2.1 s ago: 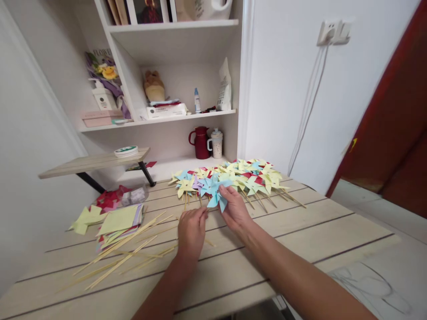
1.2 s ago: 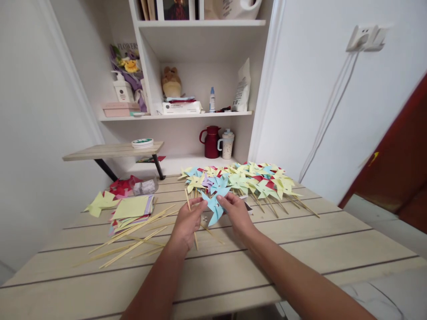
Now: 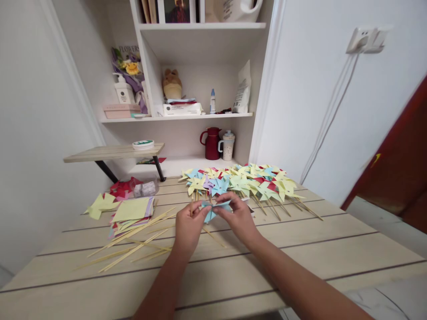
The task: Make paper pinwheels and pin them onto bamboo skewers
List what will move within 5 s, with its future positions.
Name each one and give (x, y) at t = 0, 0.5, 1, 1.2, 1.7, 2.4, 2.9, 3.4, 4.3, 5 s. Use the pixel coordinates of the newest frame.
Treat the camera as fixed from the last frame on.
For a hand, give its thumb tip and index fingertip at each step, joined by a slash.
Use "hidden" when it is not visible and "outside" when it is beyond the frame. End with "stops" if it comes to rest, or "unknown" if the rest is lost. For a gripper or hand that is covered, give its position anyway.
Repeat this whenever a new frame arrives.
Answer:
blue paper pinwheel: (213, 209) (215, 210) (231, 196) (230, 196) (218, 217) (222, 219) (225, 218) stops
bamboo skewer: (199, 211) (199, 210) (189, 225) (193, 213) (194, 203) (208, 210) (213, 209) stops
left hand: (211, 208)/(209, 207) (210, 209)/(212, 207) (190, 196)/(195, 200) (198, 201)/(197, 201) (197, 202)/(203, 201) (204, 213)/(212, 207) (208, 213)/(215, 208) (210, 212)/(216, 207) (207, 213)/(215, 208) (204, 213)/(216, 208)
right hand: (215, 208)/(218, 204) (218, 208)/(215, 208) (226, 194)/(231, 196) (225, 196)/(229, 198) (222, 209)/(216, 211) (228, 214)/(221, 215) (230, 212)/(224, 213) stops

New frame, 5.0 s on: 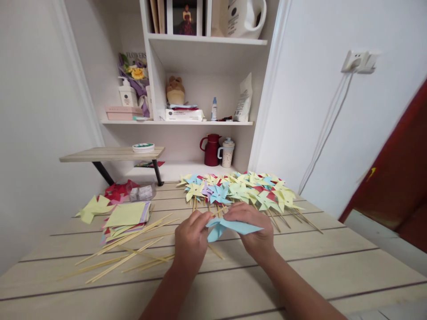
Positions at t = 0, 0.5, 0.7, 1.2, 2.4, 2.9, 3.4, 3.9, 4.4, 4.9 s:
left hand: (203, 221)/(215, 216) (204, 221)/(214, 217) (205, 221)/(214, 217) (205, 222)/(214, 216) (204, 222)/(214, 216) (204, 222)/(214, 216) (206, 221)/(214, 216) (211, 224)/(215, 220) stops
right hand: (231, 220)/(224, 221) (231, 219)/(225, 220) (230, 219)/(225, 220) (231, 219)/(226, 220) (232, 219)/(228, 221) (231, 219)/(228, 221) (231, 219)/(228, 222) (232, 220)/(242, 218) (233, 221)/(233, 221) (234, 221)/(234, 222)

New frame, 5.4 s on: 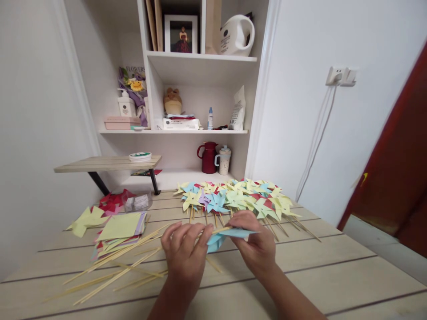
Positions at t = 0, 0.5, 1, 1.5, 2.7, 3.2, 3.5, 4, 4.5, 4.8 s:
blue paper pinwheel: (224, 236) (191, 207) (182, 206) (182, 206) (203, 196) (200, 195) (199, 197) stops
bamboo skewer: (216, 231) (183, 226) (185, 242) (190, 245) (207, 223) (203, 218) (204, 220) (203, 222) stops
left hand: (206, 232)/(214, 229) (190, 218)/(190, 217) (189, 216)/(188, 215) (188, 217)/(188, 218) (170, 214)/(174, 213) (166, 226)/(167, 224) (166, 225)/(168, 223) (173, 225)/(177, 223) stops
right hand: (230, 230)/(231, 227) (236, 216)/(239, 202) (203, 238)/(200, 243) (196, 250)/(203, 267) (208, 234)/(215, 242) (204, 229)/(209, 235) (204, 230)/(208, 237) (205, 229)/(210, 236) (207, 232)/(210, 239) (207, 234)/(208, 240)

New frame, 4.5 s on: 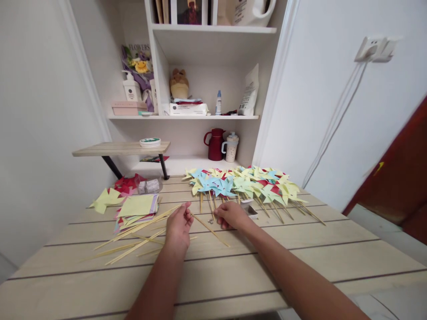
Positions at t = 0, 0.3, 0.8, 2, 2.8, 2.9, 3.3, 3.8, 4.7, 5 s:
left hand: (185, 205)/(189, 203) (186, 205)/(190, 203) (187, 205)/(191, 203) (188, 205)/(191, 203) (188, 206)/(191, 204) (188, 206)/(192, 204) (188, 204)/(192, 202) (153, 198)/(157, 196) (140, 217)/(146, 206) (140, 214)/(144, 210)
right hand: (215, 212)/(218, 218) (215, 214)/(217, 219) (218, 212)/(213, 210) (216, 221)/(209, 223) (218, 222)/(209, 225) (219, 223)/(210, 226) (217, 224)/(208, 226) (217, 225)/(209, 227) (221, 205)/(217, 209) (221, 205)/(217, 208)

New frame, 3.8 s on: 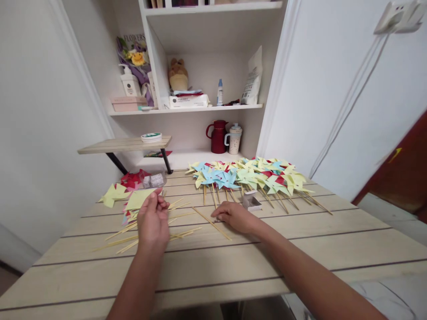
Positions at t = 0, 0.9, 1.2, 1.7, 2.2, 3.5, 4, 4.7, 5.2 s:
yellow paper square with diagonal cuts: (138, 199) (138, 199) (140, 200) (140, 199) (123, 194) (230, 195) (226, 204) (209, 192) (196, 186)
left hand: (156, 191)/(160, 190) (146, 210)/(151, 199) (146, 208)/(149, 203) (143, 204)/(147, 205) (135, 188)/(139, 189) (195, 188)/(205, 188) (216, 202)/(220, 201) (203, 192)/(209, 191) (191, 186)/(198, 179)
right hand: (220, 216)/(213, 219) (223, 197)/(220, 201) (223, 197)/(220, 200) (222, 201)/(219, 204) (221, 197)/(216, 194) (230, 187)/(227, 189) (223, 194)/(223, 199) (219, 199)/(219, 189) (218, 205)/(211, 193)

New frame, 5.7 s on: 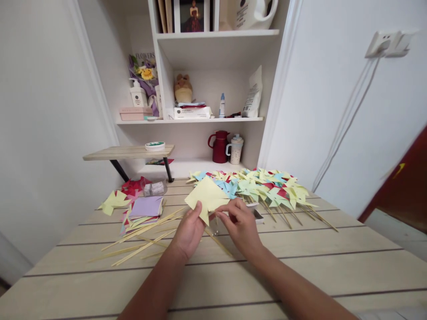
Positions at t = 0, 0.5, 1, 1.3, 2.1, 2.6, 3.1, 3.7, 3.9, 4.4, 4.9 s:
yellow paper square with diagonal cuts: (207, 197) (212, 198) (211, 205) (214, 206) (215, 221) (228, 200) (220, 208) (220, 208) (220, 209) (214, 208) (200, 203)
left hand: (201, 199)/(210, 192) (208, 202)/(218, 199) (216, 211)/(220, 208) (214, 211)/(213, 206) (213, 219)/(217, 209) (207, 204)/(209, 199) (215, 212)/(215, 214) (214, 212)/(212, 215) (215, 211)/(214, 211) (211, 209)/(210, 210) (198, 203)/(198, 205)
right hand: (219, 211)/(215, 212) (222, 208)/(221, 212) (220, 210)/(219, 215) (219, 210)/(220, 212) (226, 213)/(216, 211) (227, 204)/(226, 200) (221, 210)/(219, 206) (221, 209)/(218, 207) (221, 210)/(218, 209) (225, 203)/(223, 200) (218, 219)/(213, 202)

